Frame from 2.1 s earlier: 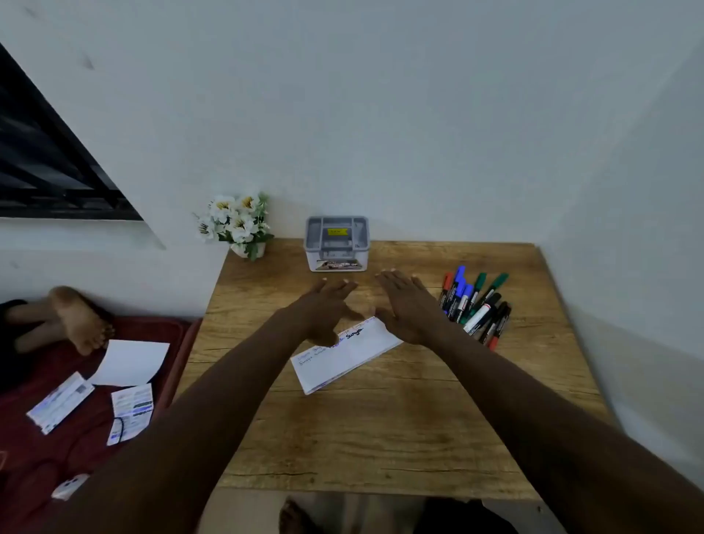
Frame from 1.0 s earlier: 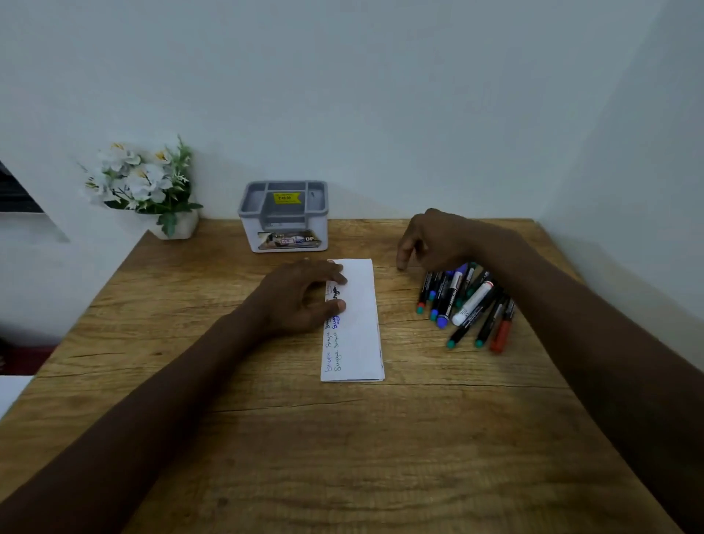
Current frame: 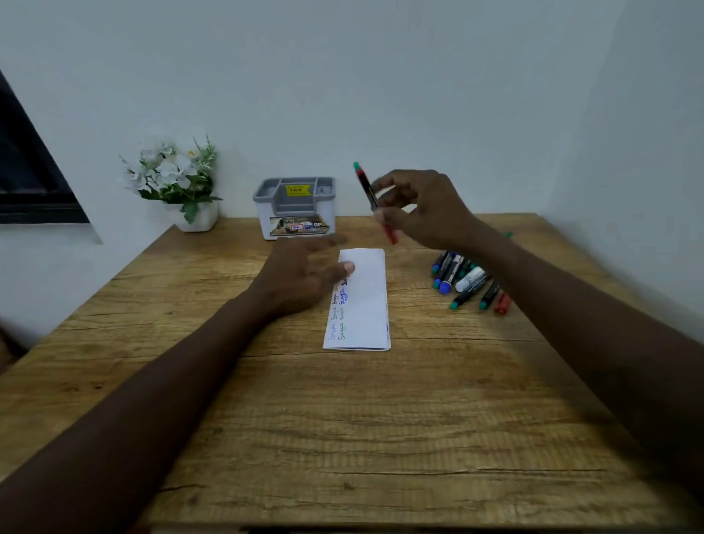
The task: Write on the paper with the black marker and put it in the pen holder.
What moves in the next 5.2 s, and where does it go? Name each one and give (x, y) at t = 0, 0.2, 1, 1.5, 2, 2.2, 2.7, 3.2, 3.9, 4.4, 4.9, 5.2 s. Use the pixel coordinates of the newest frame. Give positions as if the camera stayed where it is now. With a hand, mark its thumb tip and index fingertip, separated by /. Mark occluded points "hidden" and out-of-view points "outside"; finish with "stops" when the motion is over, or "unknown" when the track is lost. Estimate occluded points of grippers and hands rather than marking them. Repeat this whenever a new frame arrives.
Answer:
folded white paper: (360, 299) (360, 299) (360, 299) (362, 305) (344, 345) (349, 354) (350, 355) (351, 356) (348, 355) (347, 354) stops
black marker with red band: (374, 201) (361, 192) (427, 208) (414, 252) (399, 239) (400, 241) (405, 246) (404, 245) (404, 242) (406, 240) (405, 239) (408, 233)
red marker cap: (389, 232) (347, 232) (324, 257) (309, 272) (304, 277) (306, 283) stops
left hand: (353, 261)/(347, 235) (357, 237)/(357, 230) (337, 261)/(309, 278) (336, 297)/(339, 274) (331, 330)/(311, 301) (337, 338)/(318, 307) (338, 337)/(321, 310) (336, 340)/(321, 308) (336, 340)/(316, 308) (336, 338)/(316, 307) (335, 339)/(318, 306) (341, 292)/(328, 304)
right hand: (378, 216)/(373, 195) (352, 212)/(360, 202) (373, 229)/(379, 257) (363, 241)/(363, 264) (360, 268)/(365, 272) (362, 270)/(367, 277) (366, 275)/(369, 282) (366, 275)/(370, 282) (370, 271)/(374, 279) (372, 271)/(376, 279) (373, 268)/(377, 275) (370, 260)/(374, 264)

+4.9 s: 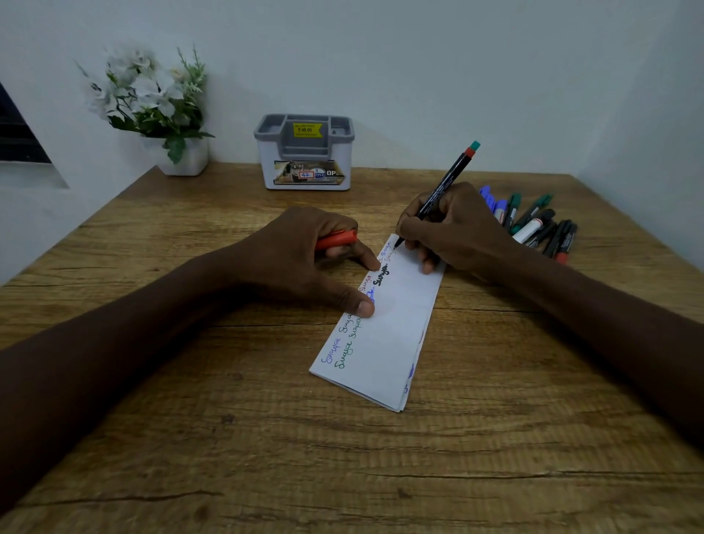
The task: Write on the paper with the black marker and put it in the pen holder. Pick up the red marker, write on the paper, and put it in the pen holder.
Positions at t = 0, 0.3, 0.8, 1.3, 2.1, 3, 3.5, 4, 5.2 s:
folded white paper: (382, 324) (382, 319) (382, 319) (382, 319) (382, 319) (382, 316) (382, 317) (398, 305) (393, 302)
black marker with red band: (438, 194) (445, 185) (421, 190) (374, 214) (383, 185) (343, 92) (334, 105) (347, 108) (347, 108)
black marker with red band: (567, 243) (567, 243) (567, 243) (567, 243) (567, 243) (567, 243) (567, 243) (567, 243) (574, 259)
red marker cap: (337, 240) (335, 238) (312, 218) (317, 221) (370, 170) (348, 68) (336, 87) (348, 94) (348, 94)
red marker cap: (562, 258) (562, 258) (562, 258) (562, 258) (562, 258) (562, 258) (562, 258) (562, 258) (547, 267)
left hand: (365, 306)/(339, 268) (374, 250)/(354, 265) (345, 215)/(354, 211) (345, 221)/(350, 222) (342, 204)/(334, 192) (363, 280)/(379, 253) (363, 281)/(379, 253) (376, 280)/(391, 250) (375, 272)/(390, 248)
right hand: (403, 225)/(406, 233) (402, 215)/(404, 220) (418, 182)/(394, 195) (382, 221)/(380, 222) (386, 201)/(380, 188) (333, 108)/(349, 116) (333, 110)/(347, 108) (445, 182)/(437, 177) (559, 263)/(537, 256)

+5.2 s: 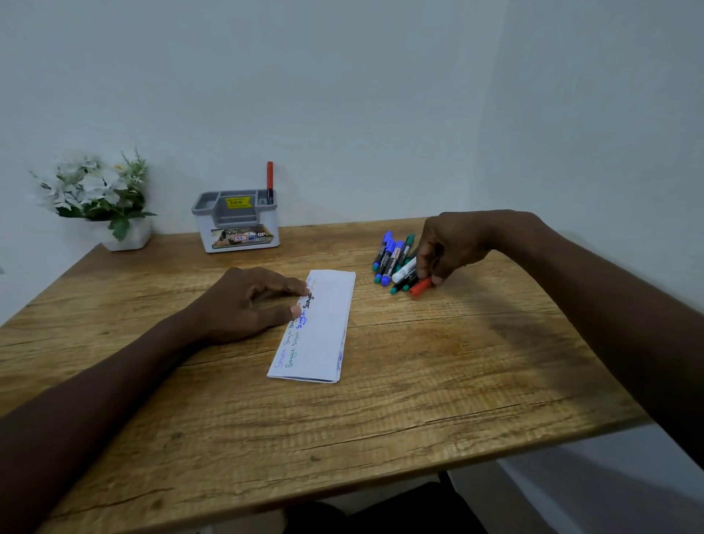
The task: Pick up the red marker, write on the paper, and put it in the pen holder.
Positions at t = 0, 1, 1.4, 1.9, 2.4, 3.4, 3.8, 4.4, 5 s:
folded white paper: (317, 325) (317, 325) (317, 325) (317, 325) (317, 325) (308, 342) stops
black marker with red band: (431, 277) (274, 226) (296, 243) (295, 241) (337, 200) (307, 239) stops
red marker cap: (420, 286) (248, 246) (266, 257) (268, 266) (244, 248) (249, 277) stops
left hand: (298, 308)/(308, 288) (255, 250)/(260, 248) (262, 259)/(266, 276) (270, 257)/(263, 289) (238, 250)/(245, 265) (289, 316)/(257, 300) stops
right hand: (438, 283)/(422, 280) (286, 211)/(285, 221) (280, 219)/(287, 267) (271, 247)/(284, 284) (319, 198)/(323, 227) (297, 264)/(304, 271) stops

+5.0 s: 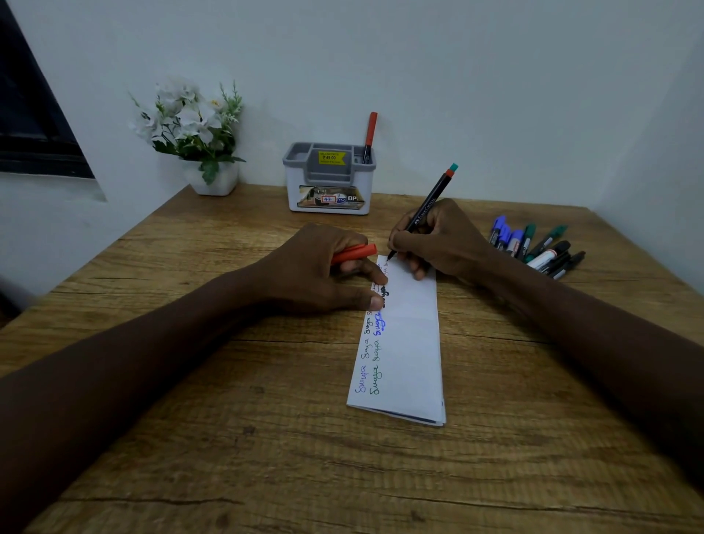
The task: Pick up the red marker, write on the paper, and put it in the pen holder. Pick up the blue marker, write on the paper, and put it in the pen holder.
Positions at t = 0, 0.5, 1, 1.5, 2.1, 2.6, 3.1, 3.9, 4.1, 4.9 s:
folded white paper: (400, 339) (401, 340) (400, 335) (400, 335) (400, 335) (400, 335) (400, 335) (403, 334) (402, 335) (417, 316)
black marker with red band: (424, 210) (424, 209) (437, 198) (429, 207) (420, 217) (385, 245) (402, 177) (373, 125) (369, 131) (360, 146)
red marker cap: (354, 253) (355, 253) (350, 249) (344, 237) (345, 237) (347, 251) (394, 147) (379, 101) (373, 109) (359, 140)
left hand: (381, 302)/(347, 279) (381, 302)/(347, 278) (388, 260)/(367, 275) (357, 236)/(355, 248) (355, 235)/(358, 247) (355, 249)/(358, 255) (354, 229)/(343, 215) (381, 303)/(387, 265) stops
right hand: (394, 238)/(398, 246) (395, 238)/(399, 245) (400, 224)/(403, 227) (423, 197)/(403, 209) (412, 211)/(407, 218) (382, 242)/(383, 250) (406, 182)/(406, 161) (370, 127)/(381, 91) (361, 133)/(380, 98) (396, 165)/(396, 161)

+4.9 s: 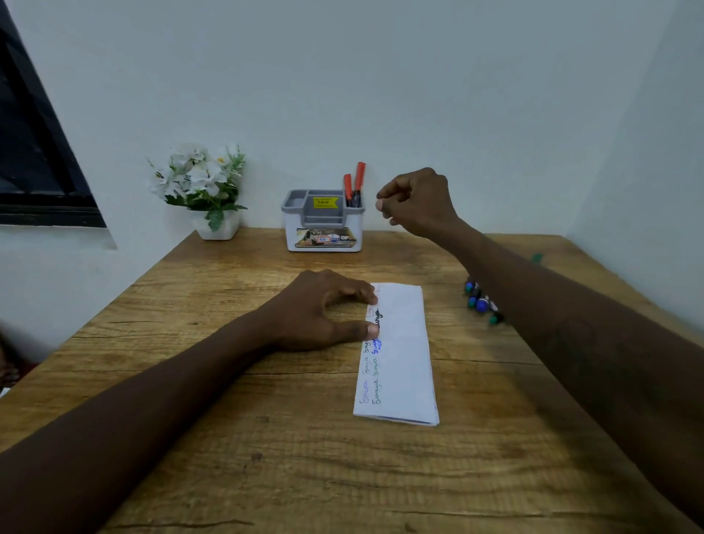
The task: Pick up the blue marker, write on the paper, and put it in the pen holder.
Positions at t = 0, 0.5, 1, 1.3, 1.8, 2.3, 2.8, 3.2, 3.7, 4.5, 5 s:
blue marker: (470, 286) (470, 286) (461, 273) (438, 234) (420, 244) (426, 261) (504, 257) (451, 299) (440, 318) (433, 318) (431, 314)
blue marker cap: hidden hidden hidden (448, 263) (387, 266) (387, 283) (369, 263) (361, 289) (360, 296) stops
left hand: (375, 329)/(379, 300) (386, 328)/(395, 302) (385, 333)/(395, 303) (379, 298)/(380, 272) (374, 270)/(381, 272) (375, 256)/(374, 304) (372, 277)/(354, 309) (376, 356)/(356, 321) (381, 370)/(395, 320) (384, 373)/(397, 328) (380, 372)/(390, 327)
right hand: (383, 208)/(383, 205) (485, 270)/(458, 274) (467, 275)/(445, 276) (436, 213)/(428, 205) (401, 213)/(403, 260) (379, 247)/(393, 298) (444, 252)/(447, 279) (408, 334)/(404, 334) (407, 361)/(404, 369) (401, 366)/(402, 371) (403, 359)/(402, 365)

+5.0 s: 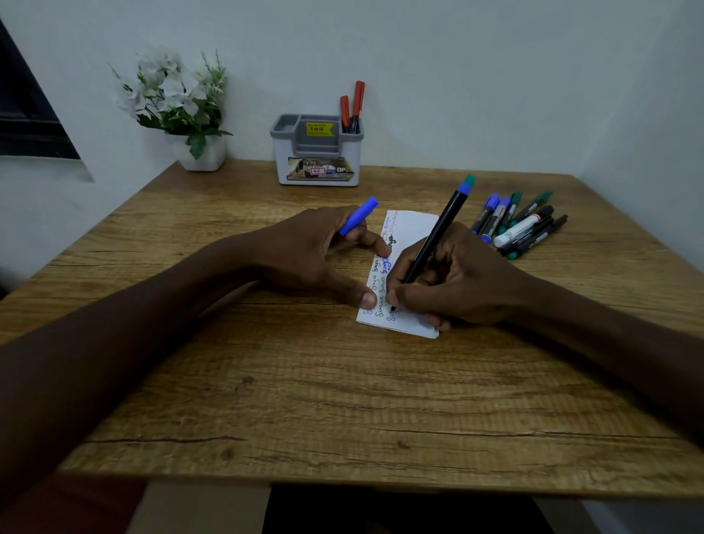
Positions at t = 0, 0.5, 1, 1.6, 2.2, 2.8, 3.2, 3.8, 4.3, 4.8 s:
blue marker: (435, 241) (436, 234) (434, 231) (445, 214) (451, 204) (409, 233) (389, 227) (379, 80) (351, 71) (339, 99)
blue marker cap: (359, 216) (359, 217) (358, 216) (356, 213) (365, 222) (362, 231) (356, 213) (394, 40) (362, 42) (340, 87)
left hand: (376, 302)/(389, 258) (374, 300)/(383, 256) (381, 303)/(395, 256) (379, 218)/(386, 248) (370, 223)/(370, 241) (371, 231)/(375, 217) (374, 225)/(367, 207) (381, 262)/(388, 221) (385, 273)/(391, 234) (384, 275)/(390, 236)
right hand: (401, 291)/(400, 296) (400, 284)/(402, 290) (402, 279)/(401, 287) (399, 247)/(408, 240) (451, 199)/(426, 210) (411, 233)/(408, 230) (397, 233)/(384, 216) (370, 95)/(403, 7) (357, 72)/(369, 22) (341, 91)/(350, 58)

